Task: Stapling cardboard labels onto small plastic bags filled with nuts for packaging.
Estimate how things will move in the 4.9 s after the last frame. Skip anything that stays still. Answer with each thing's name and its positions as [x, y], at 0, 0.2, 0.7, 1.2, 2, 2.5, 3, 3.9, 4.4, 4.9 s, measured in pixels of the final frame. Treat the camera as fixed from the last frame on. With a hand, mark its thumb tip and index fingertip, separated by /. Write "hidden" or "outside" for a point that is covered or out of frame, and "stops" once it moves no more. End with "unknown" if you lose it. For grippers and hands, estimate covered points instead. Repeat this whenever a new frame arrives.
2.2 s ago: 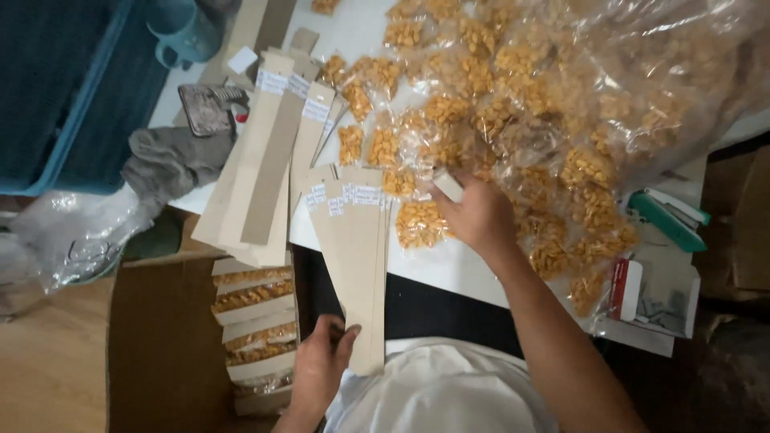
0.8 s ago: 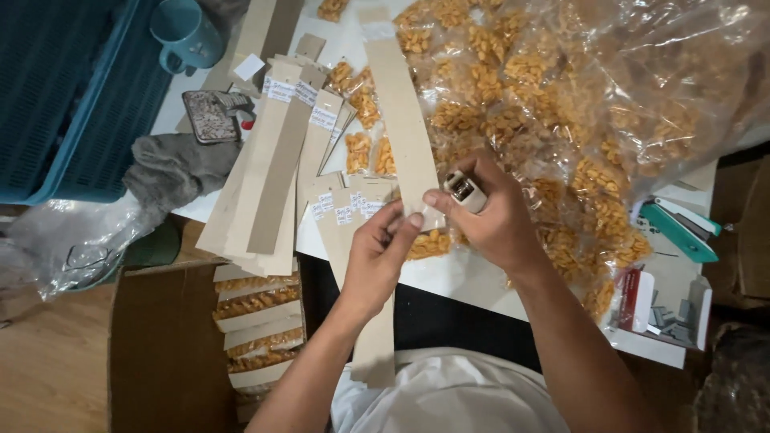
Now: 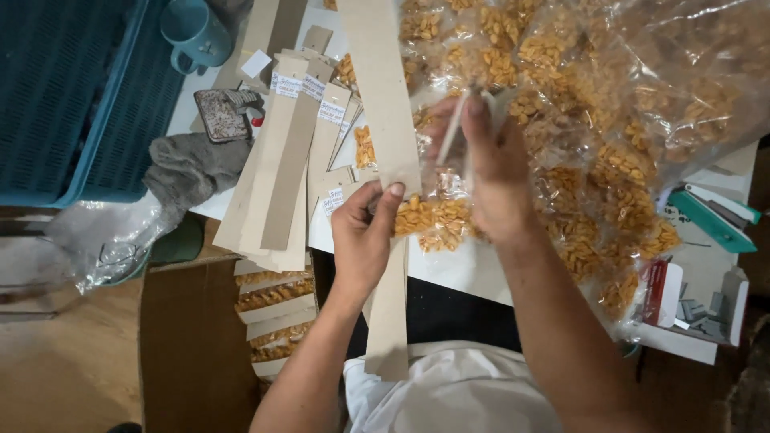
small white stapler: [472, 120] [422, 127] [473, 177] [444, 171] [459, 208] [436, 183] [425, 138] [435, 136] [462, 145] [409, 144]
long cardboard strip with white label: [380, 84] [367, 81] [323, 108] [375, 109] [294, 118] [382, 119] [403, 137] [336, 126] [340, 129] [357, 123]
small clear bag of nuts: [415, 214] [411, 212] [395, 223] hidden hidden hidden hidden hidden hidden hidden
small clear bag of nuts: [444, 230] [444, 230] [444, 230] [401, 226] [413, 243] hidden hidden hidden hidden hidden
small clear bag of nuts: hidden hidden hidden hidden hidden [413, 233] [412, 231] [391, 225] [391, 228] hidden
small clear bag of nuts: hidden hidden hidden hidden hidden hidden hidden hidden [414, 196] [399, 220]
left hand: [403, 183]/[415, 184] [391, 200]/[392, 201] [373, 212]/[381, 220] [364, 192]/[408, 203] [386, 226]/[397, 231] [378, 197]/[398, 200] [402, 217]/[416, 220] [364, 195]/[365, 187] [363, 198]/[365, 191] [381, 190]/[393, 211]
right hand: [463, 105]/[440, 116] [448, 97]/[425, 104] [460, 185]/[485, 173] [414, 184]/[427, 172] [454, 220]/[470, 187] [410, 202]/[423, 182] [418, 132]/[399, 164] [426, 145]/[420, 139] [419, 173]/[425, 167] [378, 145]/[391, 151]

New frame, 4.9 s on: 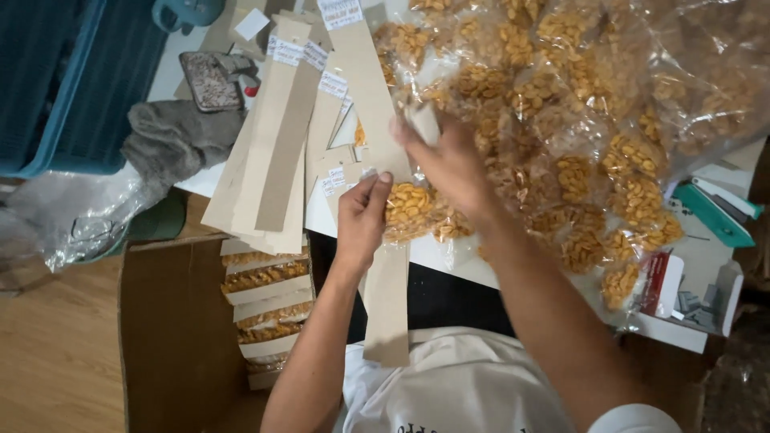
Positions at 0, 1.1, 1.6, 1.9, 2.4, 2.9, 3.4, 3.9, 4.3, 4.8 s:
small white stapler: [422, 123] [433, 134] [493, 135] [539, 150] [467, 105] [470, 121] [445, 140] [445, 192] [449, 179] [421, 92]
long cardboard strip with white label: [367, 96] [388, 103] [448, 108] [387, 108] [401, 107] [371, 120] [387, 116] [376, 121] [380, 122] [391, 131]
small clear bag of nuts: [408, 204] [421, 239] [438, 234] [438, 240] [439, 245] [437, 252] [432, 252] [431, 259] [427, 258] [439, 255]
small clear bag of nuts: hidden [418, 200] [442, 206] [421, 209] [438, 226] [431, 227] [428, 232] [424, 239] [423, 238] [433, 232]
small clear bag of nuts: hidden hidden hidden [455, 191] [432, 195] [418, 197] [416, 211] [408, 209] [415, 220] hidden
small clear bag of nuts: hidden hidden hidden hidden hidden hidden [407, 177] [400, 122] [407, 188] [420, 192]
left hand: [391, 171]/[402, 194] [401, 171]/[415, 182] [421, 193]/[435, 189] [399, 175]/[395, 169] [408, 178]/[422, 196] [396, 179]/[395, 200] [378, 161]/[394, 155] [377, 169]/[386, 164] [387, 168]/[402, 183] [397, 181]/[409, 184]
right hand: [390, 123]/[401, 129] [409, 150]/[425, 140] [476, 121]/[472, 105] [496, 159]/[500, 156] [440, 100]/[433, 118] [487, 139]/[474, 124] [429, 167]/[433, 153] [410, 169]/[419, 164] [414, 184]/[420, 170] [422, 94]/[402, 84]

